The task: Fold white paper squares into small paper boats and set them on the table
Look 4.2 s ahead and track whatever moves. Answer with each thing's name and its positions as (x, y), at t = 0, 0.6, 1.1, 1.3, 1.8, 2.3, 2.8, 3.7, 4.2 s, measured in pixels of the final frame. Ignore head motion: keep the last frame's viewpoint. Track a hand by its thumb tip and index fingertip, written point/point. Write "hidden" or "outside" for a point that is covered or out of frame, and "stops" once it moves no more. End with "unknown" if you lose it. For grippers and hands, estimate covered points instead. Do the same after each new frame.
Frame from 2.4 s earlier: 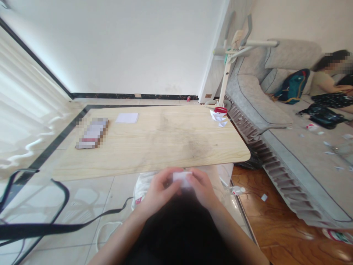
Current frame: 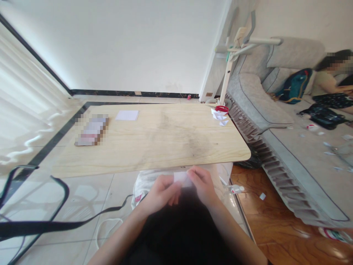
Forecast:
folded white paper: (182, 179) (182, 177) (183, 173) (183, 171) (181, 175) (178, 174) (178, 176) stops
left hand: (183, 181)/(178, 199) (181, 173)/(180, 184) (176, 175)/(178, 167) (179, 179)/(183, 167) (181, 178)/(185, 170) (181, 175)/(181, 170) (183, 178)/(183, 174) (185, 176)/(186, 177) (186, 176)/(186, 176)
right hand: (188, 170)/(191, 183) (187, 170)/(189, 182) (185, 173)/(187, 182) (184, 174)/(187, 182) (185, 177)/(185, 186) (185, 174)/(183, 171) (185, 173)/(182, 172) stops

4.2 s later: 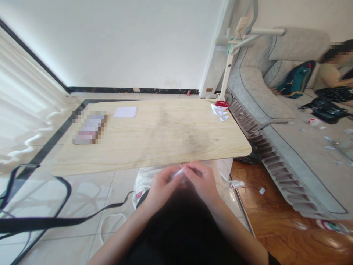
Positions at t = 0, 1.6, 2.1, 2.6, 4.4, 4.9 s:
folded white paper: (180, 173) (184, 172) (186, 172) (188, 169) (185, 172) (186, 172)
left hand: (185, 173)/(186, 172) (172, 186)/(176, 172) unknown
right hand: (184, 168)/(180, 169) (188, 165)/(187, 168) (191, 162)/(189, 166) (193, 161)/(192, 165) (189, 163)/(188, 168) (190, 163)/(189, 168)

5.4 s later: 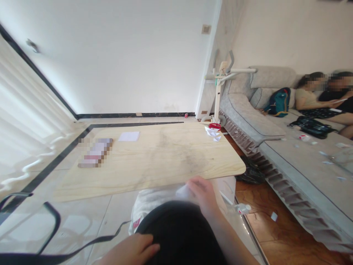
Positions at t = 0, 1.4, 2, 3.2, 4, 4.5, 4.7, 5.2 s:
folded white paper: (185, 191) (177, 194) (181, 196) (180, 201) (180, 196) (179, 199) stops
left hand: (157, 243)/(154, 252) (183, 193)/(183, 199) (181, 193)/(184, 202) (177, 196)/(180, 210) (175, 197)/(176, 215) (174, 198)/(176, 213) (177, 197)/(178, 210) (173, 197)/(173, 214)
right hand: (188, 182)/(188, 187) (182, 190)/(180, 196) (182, 188)/(181, 197) (182, 190)/(182, 198) (176, 193)/(178, 200) (179, 190)/(182, 198) (179, 190)/(181, 198) (176, 193)/(178, 199)

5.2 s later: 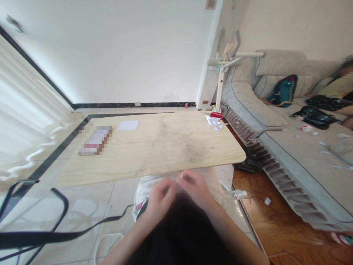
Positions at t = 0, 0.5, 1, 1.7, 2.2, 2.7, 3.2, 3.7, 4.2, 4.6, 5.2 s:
left hand: (175, 183)/(175, 198) (175, 184)/(175, 197) (174, 182)/(174, 197) (177, 181)/(177, 191) (181, 181)/(182, 194) (179, 178)/(181, 191) (177, 177)/(180, 191) (177, 178)/(178, 186) (176, 179)/(177, 191) (175, 183)/(174, 198) (172, 182)/(172, 198)

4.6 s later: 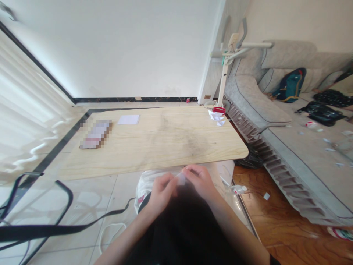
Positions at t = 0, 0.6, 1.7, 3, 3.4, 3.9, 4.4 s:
left hand: (177, 178)/(175, 193) (173, 177)/(173, 192) (175, 173)/(176, 176) (180, 177)/(179, 190) (180, 178)/(180, 191) (179, 175)/(178, 186) (176, 174)/(176, 182)

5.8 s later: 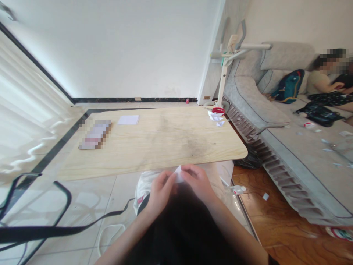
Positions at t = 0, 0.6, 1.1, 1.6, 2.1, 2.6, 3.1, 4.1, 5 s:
folded white paper: (178, 174) (177, 173) (178, 172) (176, 175) (176, 176) (175, 180) (178, 179) (174, 175) (171, 176)
left hand: (176, 173)/(176, 183) (175, 172)/(177, 181) (176, 176)/(175, 183) (174, 172)/(174, 178) (174, 173)/(175, 179) (178, 177)/(175, 187) (177, 175)/(181, 182) (171, 175)/(172, 187) (165, 168)/(165, 179)
right hand: (180, 172)/(178, 172) (179, 172)/(178, 173) (181, 170)/(180, 172) (182, 168)/(179, 169) (181, 172)/(176, 169) (180, 173)/(179, 174) (181, 172)/(183, 176) (178, 174)/(178, 180) (176, 176)/(174, 172)

